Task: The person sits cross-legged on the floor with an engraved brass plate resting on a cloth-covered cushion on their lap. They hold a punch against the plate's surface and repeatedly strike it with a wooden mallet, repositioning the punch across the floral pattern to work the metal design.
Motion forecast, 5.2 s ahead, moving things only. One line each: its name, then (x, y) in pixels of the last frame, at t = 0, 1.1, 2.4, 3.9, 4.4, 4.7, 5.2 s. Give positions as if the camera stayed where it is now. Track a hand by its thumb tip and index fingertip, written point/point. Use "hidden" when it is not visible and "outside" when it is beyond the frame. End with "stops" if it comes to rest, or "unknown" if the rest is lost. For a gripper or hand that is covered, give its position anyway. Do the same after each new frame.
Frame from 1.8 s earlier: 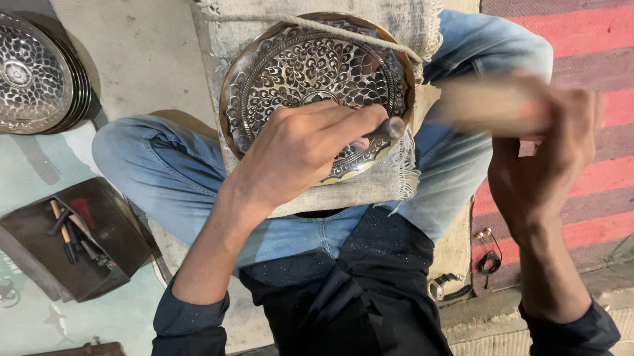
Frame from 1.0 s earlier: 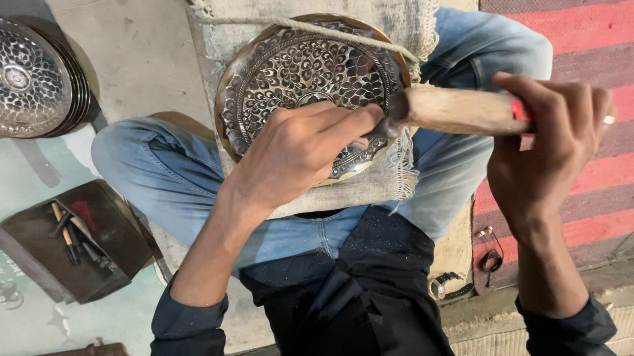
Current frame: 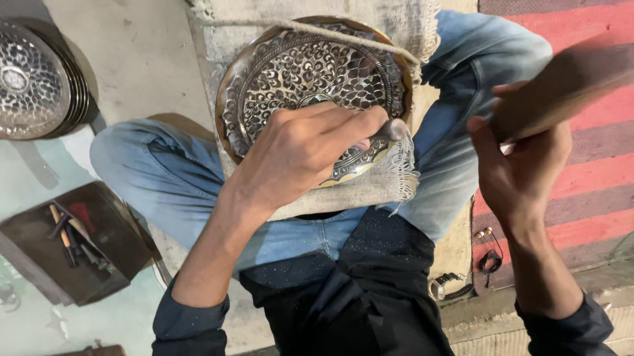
steel punch: (386, 130) (370, 131) (390, 141) (393, 143) stops
wooden mallet with red tape: (560, 91) (570, 140) (567, 125) (489, 129) (527, 135) (556, 121) (510, 135)
left hand: (355, 125)/(380, 110) (332, 130)/(383, 118) (361, 145)/(393, 126) stops
right hand: (475, 125)/(501, 95) (494, 152)/(532, 122) (480, 158)/(519, 128) (500, 133)/(522, 109) (485, 139)/(500, 138) (477, 147)/(513, 124) (481, 144)/(510, 126)

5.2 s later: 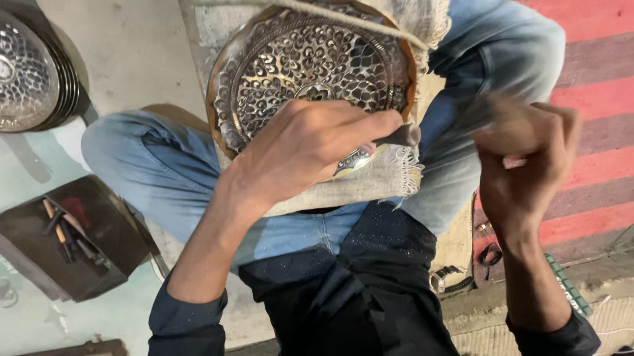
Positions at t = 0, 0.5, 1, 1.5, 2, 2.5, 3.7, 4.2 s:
steel punch: (398, 135) (307, 116) (305, 143) (316, 150) (306, 152) (307, 154) (305, 156) hidden
wooden mallet with red tape: (515, 127) (566, 113) outside (441, 57) (437, 62) (386, 69) (382, 84) (388, 104)
left hand: (363, 135)/(393, 120) (336, 117)/(344, 94) (330, 140)/(308, 134) (327, 149)/(322, 141) (323, 149)/(307, 141) (322, 152)/(309, 143) (320, 154)/(303, 144) (317, 161)/(303, 147)
right hand: (485, 136)/(515, 117) (490, 135)/(533, 87) (555, 54)/(566, 52) (489, 60)/(496, 45) (513, 39)/(522, 11) (474, 28)/outside (481, 48)/(459, 10) (489, 61)/(455, 16)

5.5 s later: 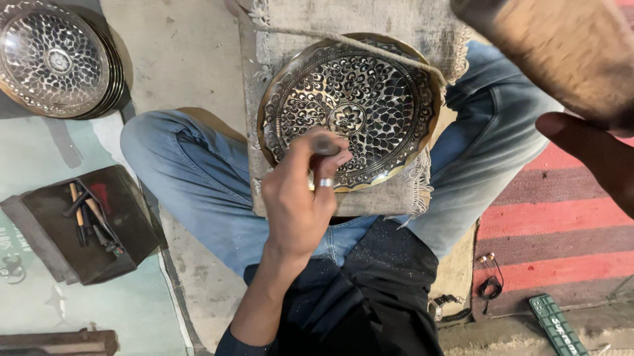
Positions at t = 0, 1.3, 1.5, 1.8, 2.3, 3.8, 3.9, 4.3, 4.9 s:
steel punch: (325, 145) (337, 153) (337, 152) (335, 145) (331, 149) (329, 144) (369, 139) (382, 142) (390, 148)
wooden mallet with red tape: (560, 54) (428, 114) (428, 112) (486, 69) (432, 114) (603, 121) (601, 139) (555, 198) (500, 138)
left hand: (336, 153)/(333, 136) (324, 165)/(335, 141) (322, 165)/(333, 136) (321, 163)/(332, 136) (317, 168)/(330, 131) (340, 142)/(350, 116) (346, 141)/(380, 123) (353, 138)/(391, 127) (359, 144)/(389, 131)
right hand: (530, 100)/(549, 55) (508, 89)/(492, 59) (507, 99)/(496, 63) (501, 97)/(515, 61) (523, 94)/(485, 71) (538, 130)/(582, 95) (526, 145)/(565, 119) (482, 195)/(517, 172) (492, 139)/(541, 113)

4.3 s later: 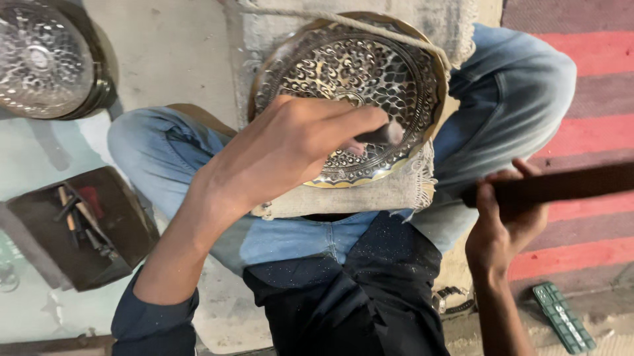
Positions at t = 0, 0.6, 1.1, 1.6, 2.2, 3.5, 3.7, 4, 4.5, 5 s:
steel punch: (381, 133) (390, 140) (390, 142) (390, 142) (393, 143) (404, 138) (337, 121) (300, 125) (318, 132) (314, 132)
wooden mallet with red tape: (560, 186) (503, 126) (516, 136) (525, 137) (576, 140) (480, 127) (579, 156) (595, 126) (482, 42) (467, 16)
left hand: (352, 130)/(391, 118) (357, 136)/(389, 122) (356, 137)/(390, 121) (353, 140)/(388, 121) (358, 139)/(391, 125) (362, 127)/(402, 122) (347, 111)/(362, 77) (330, 126)/(314, 122) (322, 138)/(319, 116) (321, 130)/(322, 120)
right hand: (484, 185)/(519, 161) (494, 127)/(547, 98) (480, 135)/(495, 131) (480, 134)/(496, 126) (484, 142)/(532, 110) (496, 143)/(520, 121) (512, 149)/(574, 123) (525, 138)/(561, 106) (526, 54)/(548, 5) (518, 38)/(522, 0)

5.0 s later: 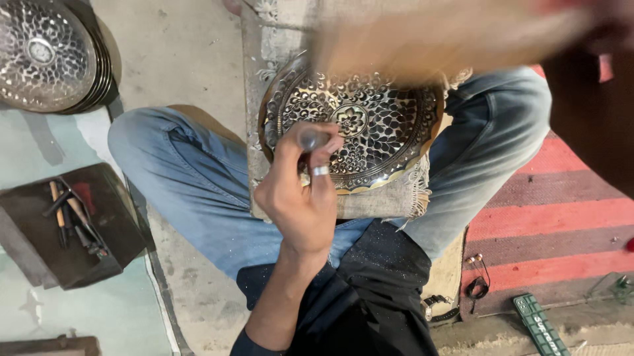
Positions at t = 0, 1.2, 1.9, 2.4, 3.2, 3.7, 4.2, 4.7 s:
wooden mallet with red tape: (461, 40) (425, 82) (421, 81) (447, 40) (456, 40) (427, 86) (431, 45) (411, 78)
left hand: (320, 137)/(322, 128) (318, 160)/(323, 124) (318, 150)/(325, 123) (315, 158)/(323, 122) (336, 138)/(322, 133) (329, 149)/(320, 142) (335, 140)/(331, 132) (325, 144)/(328, 138)
right hand: (506, 62)/(511, 29) (511, 46)/(493, 35) (516, 41)/(479, 34) (519, 53)/(487, 36) (508, 57)/(486, 38) (502, 55)/(483, 34) stops

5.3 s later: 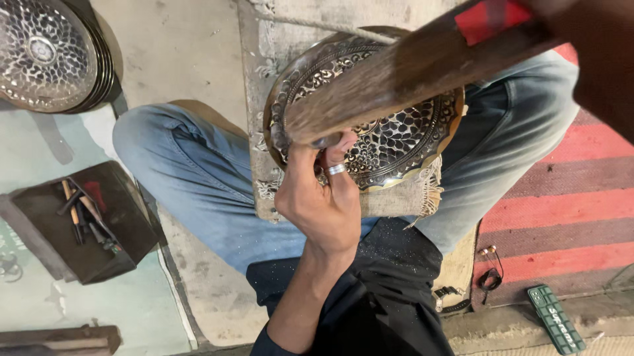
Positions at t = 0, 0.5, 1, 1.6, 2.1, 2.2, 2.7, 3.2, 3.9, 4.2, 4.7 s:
steel punch: (327, 140) (324, 137) (322, 134) (265, 118) (390, 130) (394, 146) (393, 146) (392, 145) (394, 145) stops
wooden mallet with red tape: (426, 67) (414, 65) (401, 49) outside (563, 237) (556, 217) (520, 161) (566, 151) (512, 164) (549, 145) (534, 143)
left hand: (332, 139)/(332, 124) (329, 143)/(333, 130) (330, 149)/(333, 128) (306, 130)/(280, 105) (345, 134)/(395, 120) (361, 141)/(402, 131) (359, 139)/(397, 133) (362, 141)/(393, 129) (366, 139)/(395, 132) (369, 147)/(392, 135) (370, 143)/(398, 137)
right hand: (507, 43)/(498, 20) (504, 47)/(497, 24) (511, 53)/(509, 30) (569, 92)/(602, 65) (467, 197)/(506, 174) (464, 193)/(485, 173) (469, 162)/(489, 164) (473, 164)/(487, 170) (483, 157)/(490, 162) (479, 157)/(486, 155) (470, 155)/(481, 162)

